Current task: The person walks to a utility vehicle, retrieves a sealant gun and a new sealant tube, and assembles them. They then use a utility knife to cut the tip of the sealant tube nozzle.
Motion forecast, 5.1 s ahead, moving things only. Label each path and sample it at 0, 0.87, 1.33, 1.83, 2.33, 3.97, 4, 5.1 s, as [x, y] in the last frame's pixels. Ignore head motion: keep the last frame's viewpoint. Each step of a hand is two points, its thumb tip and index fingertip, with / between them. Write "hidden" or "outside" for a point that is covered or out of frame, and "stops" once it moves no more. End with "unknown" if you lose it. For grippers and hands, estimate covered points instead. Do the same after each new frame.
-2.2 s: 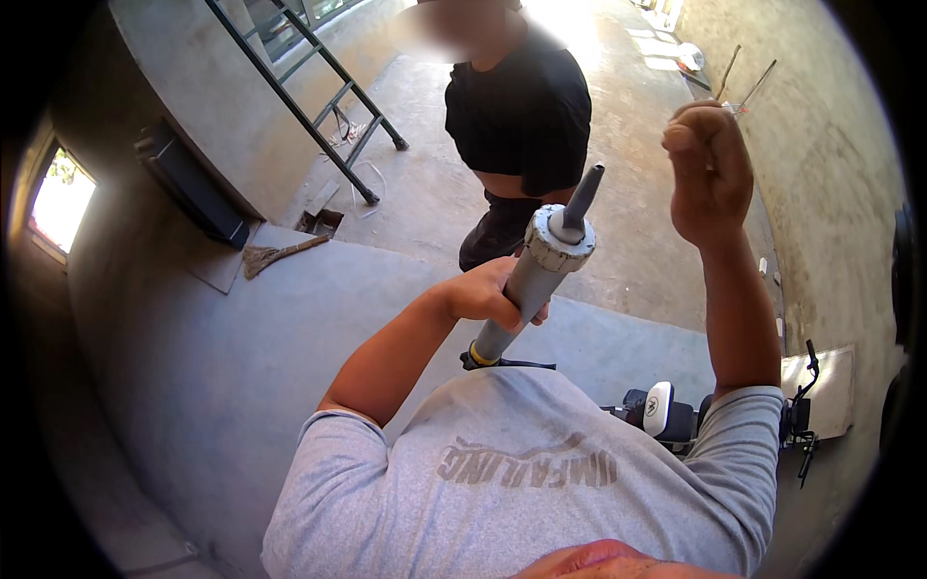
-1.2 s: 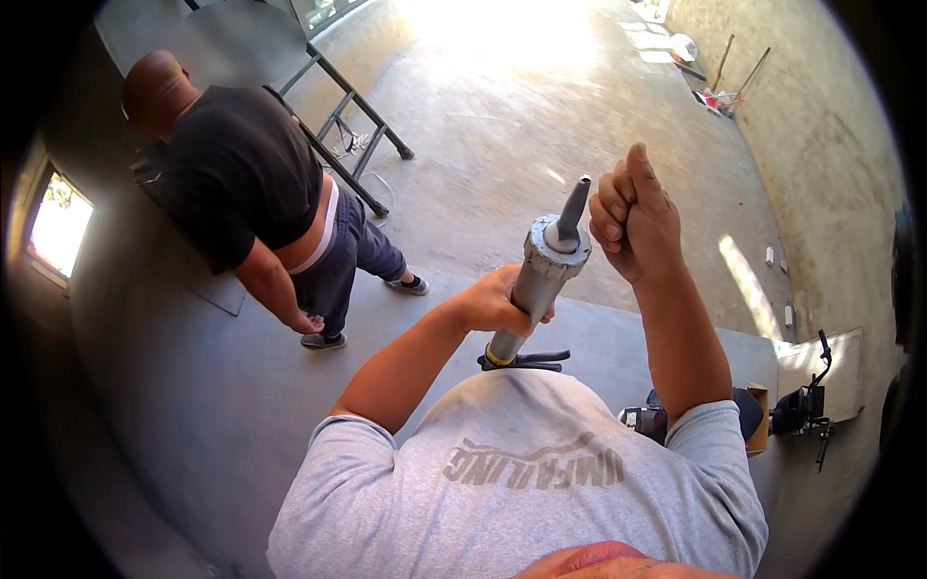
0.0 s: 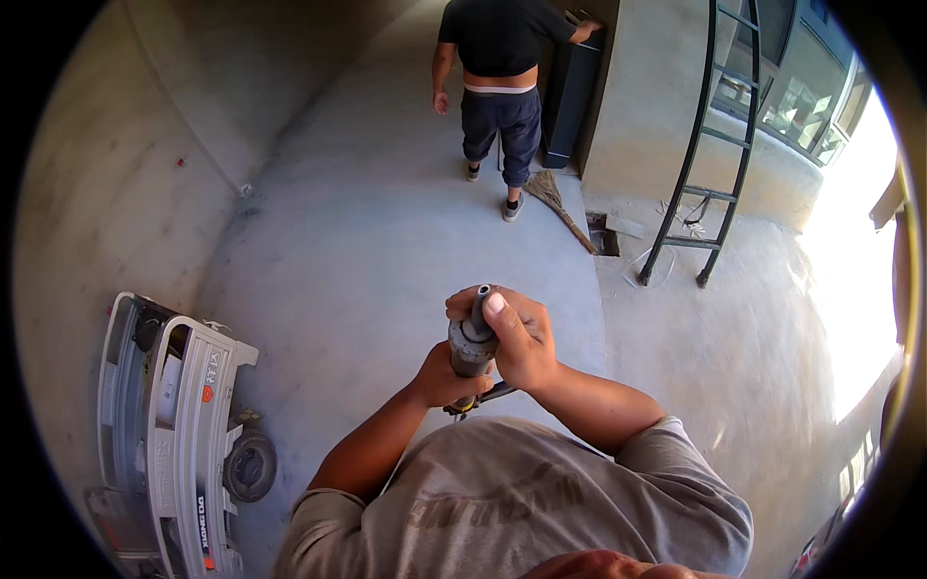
grey sealant gun: [471, 347] [220, 429] [194, 443] [187, 480] [183, 510] [279, 479] [282, 480] outside
black utility knife: hidden hidden hidden hidden hidden [214, 559] [220, 562] outside
left hand: [487, 381]/[487, 358] [246, 436]/[231, 405] [205, 435]/[191, 431] [192, 471]/[183, 472] [183, 498]/[180, 504] [266, 478]/[280, 489] [270, 480]/[284, 491] unknown
right hand: [492, 297]/[456, 310] [206, 448]/[193, 417] [168, 409]/[161, 406] [176, 358]/[186, 366] [123, 384]/[124, 385] [205, 556]/[212, 554] [211, 558]/[219, 556] outside

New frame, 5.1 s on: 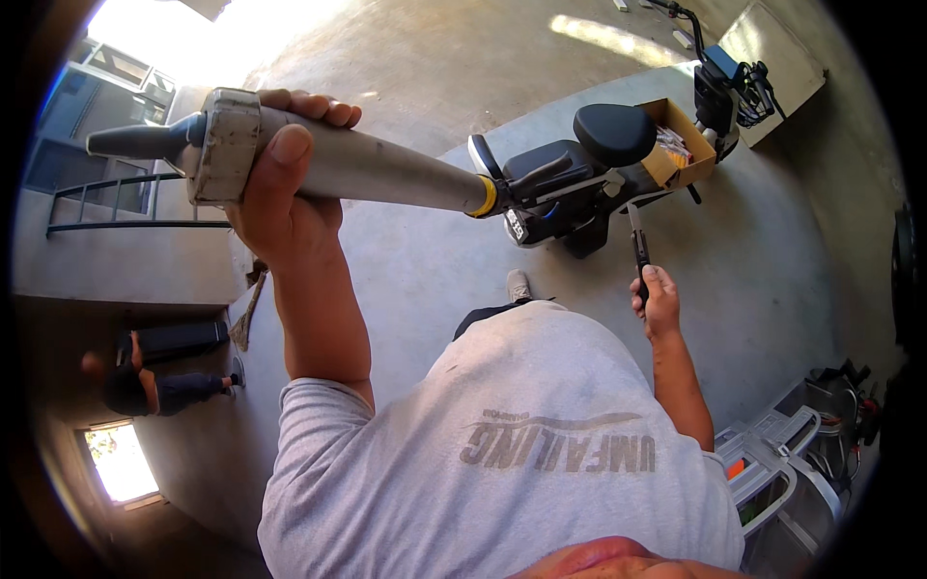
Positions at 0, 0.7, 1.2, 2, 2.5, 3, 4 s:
grey sealant gun: [369, 169] [561, 93] [605, 136] [606, 100] [616, 98] [622, 93] [609, 91]
black utility knife: [640, 253] [670, 183] [687, 165] [693, 84] [644, 77] [657, 75] [680, 73]
left hand: [276, 151]/[284, 91] [587, 109]/[579, 79] [631, 158]/[609, 118] [623, 89]/[624, 85] [640, 89]/[631, 82] [639, 88]/[635, 81] [633, 84]/[619, 73]
right hand: [649, 266]/[640, 273] [673, 195]/[667, 201] [697, 181]/[689, 178] [691, 104]/[675, 97] [657, 81]/[647, 68] [661, 85]/[647, 64] [685, 81]/[673, 85]

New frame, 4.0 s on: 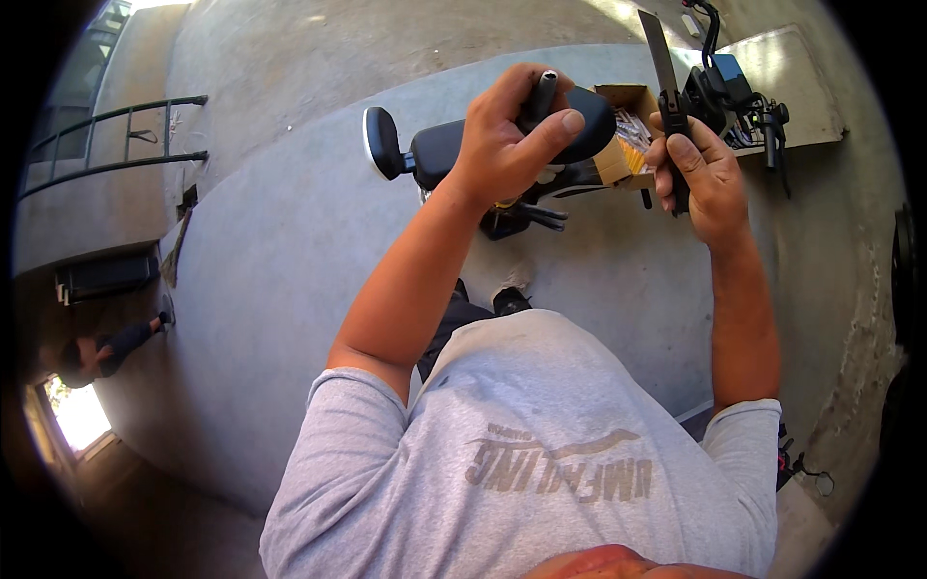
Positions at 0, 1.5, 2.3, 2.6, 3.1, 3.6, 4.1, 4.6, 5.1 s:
grey sealant gun: [532, 119] [565, 117] [569, 122] [569, 123] [566, 123] [569, 125] stops
black utility knife: [672, 116] [610, 98] [613, 105] [614, 107] [610, 105] [614, 107] stops
left hand: [577, 119]/[563, 90] [606, 114]/[597, 102] [613, 123]/[601, 105] [617, 127]/[602, 105] [606, 125]/[600, 122] [614, 127]/[604, 114] [618, 129]/[604, 108] [624, 130]/[606, 110] [616, 131]/[606, 107]
right hand: [674, 135]/[651, 127] [622, 114]/[613, 80] [625, 121]/[617, 87] [627, 121]/[617, 91] [622, 120]/[611, 89] [626, 121]/[617, 91] stops

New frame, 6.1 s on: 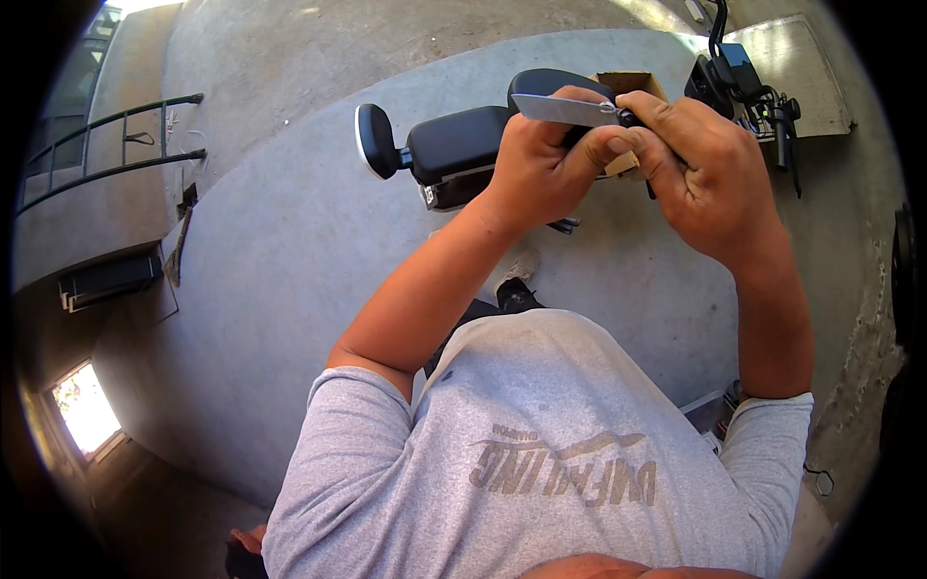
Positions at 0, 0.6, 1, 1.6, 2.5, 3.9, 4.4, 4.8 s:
black utility knife: [626, 119] [628, 119] [630, 119] [686, 105] [660, 123] [648, 114] stops
left hand: [621, 140]/[609, 117] [623, 144]/[614, 118] [626, 140]/[614, 124] [636, 134]/[615, 129] [626, 140]/[629, 131] stops
right hand: [636, 136]/[629, 98] [636, 139]/[631, 97] [641, 136]/[636, 97] [688, 116]/[679, 89] [643, 129]/[632, 101] [637, 116]/[615, 92] stops

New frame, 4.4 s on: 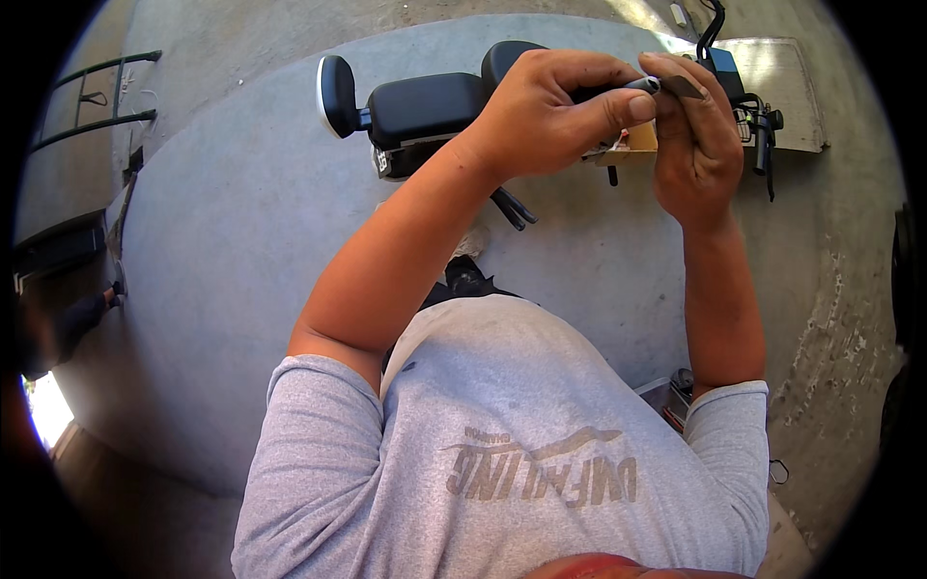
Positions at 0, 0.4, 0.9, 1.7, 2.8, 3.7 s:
grey sealant gun: [587, 97] [585, 95] [588, 96] [567, 91] [470, 125] [454, 358]
black utility knife: [679, 93] [680, 93] [680, 93] [614, 204] [520, 447] hidden
left hand: [645, 110]/[641, 102] [646, 107]/[640, 102] [647, 109]/[641, 103] [618, 102]/[623, 72] [479, 184]/[488, 162] [450, 398]/[467, 376]
right hand: [660, 87]/[647, 59] [661, 84]/[649, 57] [664, 84]/[648, 57] [625, 173]/[603, 166] [537, 445]/[538, 436] [534, 535]/[537, 531]

